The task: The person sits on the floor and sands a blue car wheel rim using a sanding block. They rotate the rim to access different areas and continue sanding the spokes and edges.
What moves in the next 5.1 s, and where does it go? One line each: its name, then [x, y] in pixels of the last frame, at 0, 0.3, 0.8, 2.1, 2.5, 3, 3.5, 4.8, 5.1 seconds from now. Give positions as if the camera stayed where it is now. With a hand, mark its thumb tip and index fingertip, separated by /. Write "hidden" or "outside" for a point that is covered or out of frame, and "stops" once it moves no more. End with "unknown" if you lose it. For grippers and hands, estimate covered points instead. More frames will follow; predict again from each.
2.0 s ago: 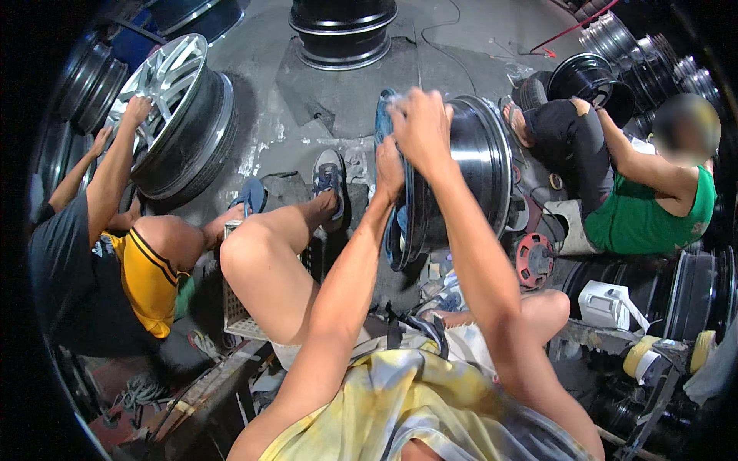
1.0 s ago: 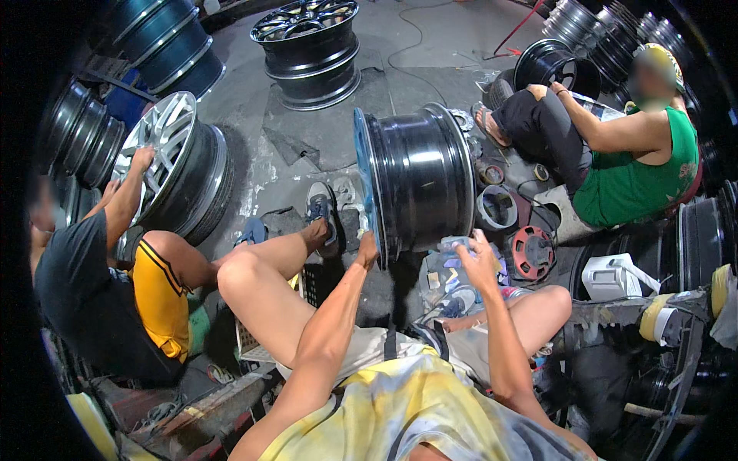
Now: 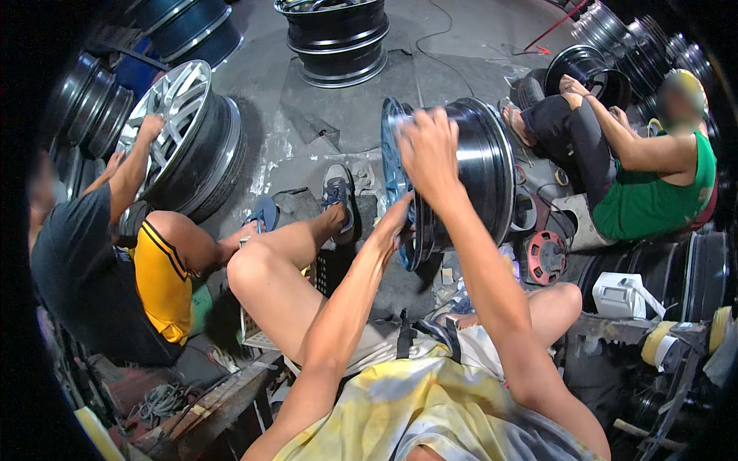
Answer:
blue and black wheel rim: [450, 182] [451, 188] [455, 191] [452, 181] [442, 172] [441, 163] [436, 160] [443, 177] [441, 177]
gray-blue sanding block: [400, 124] [402, 119] [402, 109] [412, 190] [395, 159] [404, 193] [399, 195] [395, 165] [396, 159]
left hand: [411, 193]/[425, 206] [420, 204]/[429, 218] [429, 214]/[438, 231] [416, 191]/[432, 205] [400, 171]/[413, 186] [399, 197]/[403, 193] [396, 220]/[394, 214] [400, 171]/[412, 192] [402, 176]/[411, 197]
right hand: [403, 134]/[403, 124] [406, 129]/[404, 116] [411, 115]/[410, 111] [425, 211]/[415, 185] [407, 179]/[398, 158] [412, 213]/[408, 192] [407, 205]/[399, 183] [402, 183]/[396, 164] [401, 170]/[399, 163]

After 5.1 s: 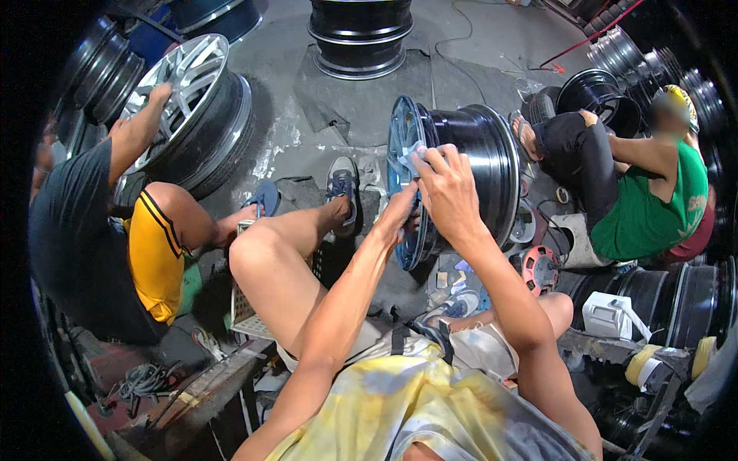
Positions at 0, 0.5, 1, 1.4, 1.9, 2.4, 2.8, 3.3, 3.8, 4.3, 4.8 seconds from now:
blue and black wheel rim: [454, 181] [453, 185] [463, 190] [454, 177] [446, 162] [447, 155] [447, 155] [442, 156] [405, 155] [432, 171] [461, 231]
gray-blue sanding block: [416, 158] [413, 115] [413, 104] [413, 168] [407, 168] [408, 202] [411, 234] [441, 255] [538, 254] [546, 250] [559, 232]
left hand: [416, 175]/[422, 197] [419, 185]/[425, 209] [429, 196]/[434, 219] [415, 159]/[412, 183] [401, 123]/[402, 138] [402, 109]/[402, 127] [406, 101]/[401, 120] [410, 67]/[393, 78] [381, 73]/[365, 86] [438, 88]/[410, 95] [466, 130]/[444, 139]
right hand: [421, 170]/[418, 162] [417, 127]/[418, 126] [416, 107]/[420, 106] [420, 194]/[418, 171] [415, 189]/[409, 169] [418, 210]/[413, 194] [419, 246]/[413, 230] [439, 267]/[439, 259] [536, 253]/[544, 245] [546, 251]/[548, 245] [553, 231]/[554, 228]

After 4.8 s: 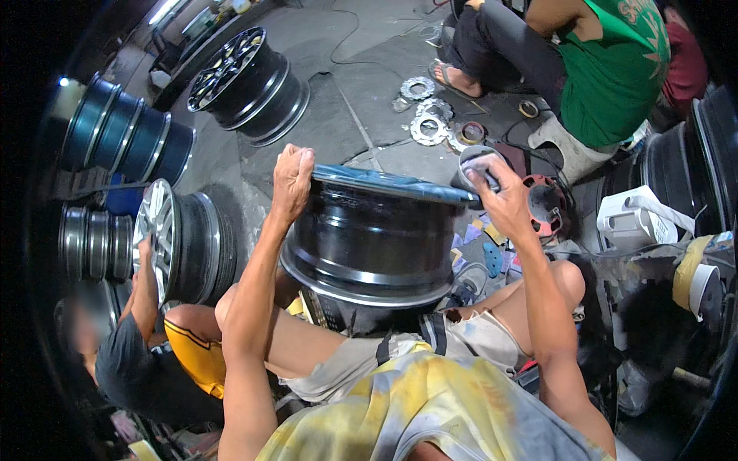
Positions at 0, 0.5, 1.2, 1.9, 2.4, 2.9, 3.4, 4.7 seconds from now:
blue and black wheel rim: [374, 234] [343, 230] [327, 235] [345, 232] [348, 238] [348, 236] [345, 237] [335, 217]
gray-blue sanding block: [481, 171] [413, 241] [327, 195] [323, 182] [325, 134] [337, 120] [363, 111] [270, 168]
left hand: [310, 151]/[307, 168] [271, 197]/[261, 203] [270, 193]/[267, 204] [273, 193]/[273, 203] [275, 196]/[275, 207] [275, 193]/[276, 206] [275, 192]/[276, 207] [276, 156]/[280, 160]
right hand: [470, 175]/[474, 170] [400, 241]/[403, 236] [314, 205]/[331, 204] [307, 189]/[323, 184] [310, 141]/[328, 141] [323, 130]/[339, 127] [349, 119]/[359, 122] [466, 231]/[469, 223]

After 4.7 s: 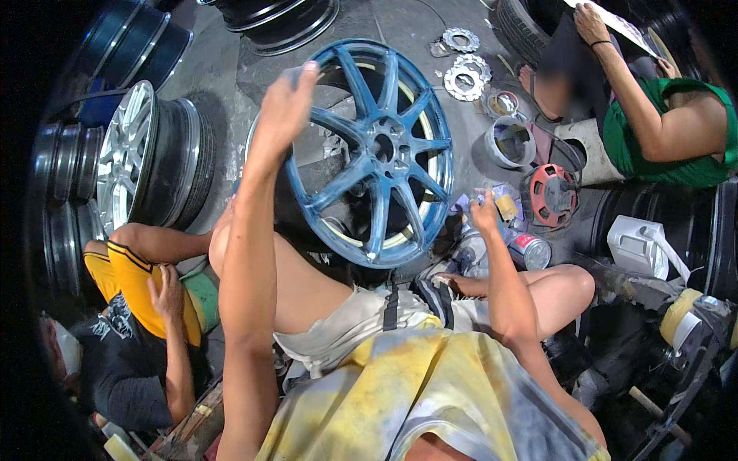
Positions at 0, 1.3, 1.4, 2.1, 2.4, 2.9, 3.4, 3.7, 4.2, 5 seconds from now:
gray-blue sanding block: [295, 76] hidden hidden hidden hidden hidden [325, 46] [353, 51] [356, 48] [309, 43]
small gray sandpaper scrap: [479, 198] [416, 182] [400, 187] [390, 192] [386, 171] [436, 201] [393, 219] [404, 219] [411, 167] [458, 222]
left hand: [313, 62]/[307, 71] [343, 55]/[347, 64] [343, 54]/[347, 61] [361, 40]/[359, 49] [362, 35]/[357, 46] [361, 18]/[347, 33] [340, 52]/[338, 53] [370, 53]/[365, 61] [374, 52]/[364, 51] [339, 43]/[333, 51]
right hand: [474, 197]/[478, 190] [436, 194]/[424, 176] [426, 199]/[406, 181] [423, 213]/[390, 189] [415, 186]/[391, 167] [433, 198]/[438, 198] [390, 218]/[396, 234] [404, 215]/[406, 220] [429, 167]/[414, 164] [461, 230]/[461, 224]

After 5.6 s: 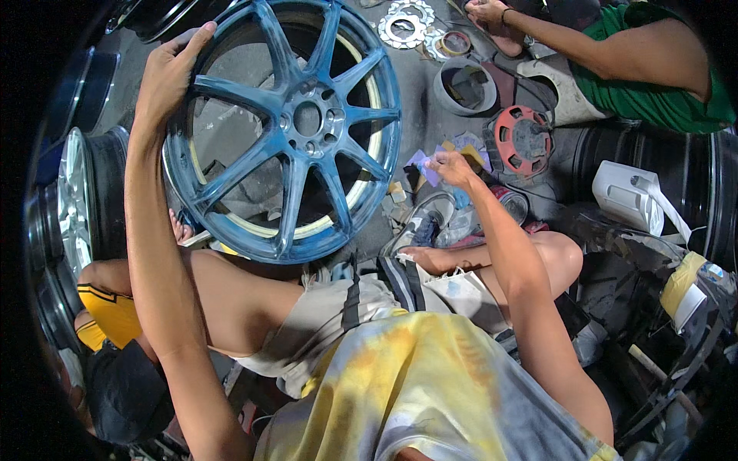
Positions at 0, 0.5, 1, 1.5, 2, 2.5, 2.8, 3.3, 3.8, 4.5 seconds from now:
blue and black wheel rim: [285, 129] [285, 128] [283, 127] [281, 131] [278, 137] [260, 145] [256, 151] [247, 156] [246, 158] [252, 153]
gray-blue sanding block: [184, 38] [184, 40] [183, 42] [186, 42] [188, 42] [196, 47] [213, 38] [215, 42] stops
purple sandpaper piece: [431, 173] [455, 148] [458, 152] [453, 157] [441, 163] [440, 150] [372, 156] [290, 140] [293, 146] [303, 141]
left hand: [211, 28]/[215, 36] [210, 30]/[215, 41] [206, 34]/[206, 38] [204, 39]/[204, 41] [205, 39]/[206, 37] [215, 45]/[214, 44] [223, 38]/[219, 41] [224, 45]/[220, 54] [226, 46]/[225, 51] [229, 49]/[227, 47]
right hand: [426, 165]/[431, 168] [454, 150]/[457, 153] [452, 152]/[464, 151] [447, 159]/[456, 156] [438, 163]/[443, 167] [434, 151]/[437, 153] [357, 161]/[347, 147] [298, 152]/[286, 144] [302, 155]/[301, 149] [295, 164]/[281, 147]

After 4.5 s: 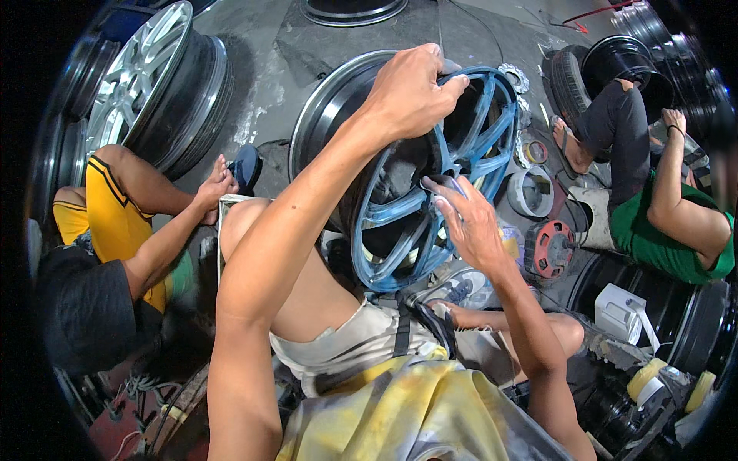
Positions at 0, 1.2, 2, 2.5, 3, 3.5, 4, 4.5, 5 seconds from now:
purple sandpaper piece: [447, 186] [445, 187] [438, 178] [441, 193] [432, 201] [410, 225] [414, 220] [421, 236] [421, 241]
right hand: [438, 201]/[431, 180] [441, 197]/[440, 194] [434, 189]/[435, 188] [437, 202]/[439, 202] [433, 208]/[433, 206] [405, 237]/[405, 226] [403, 239]/[403, 228] [412, 245]/[411, 232] [412, 250]/[412, 228]

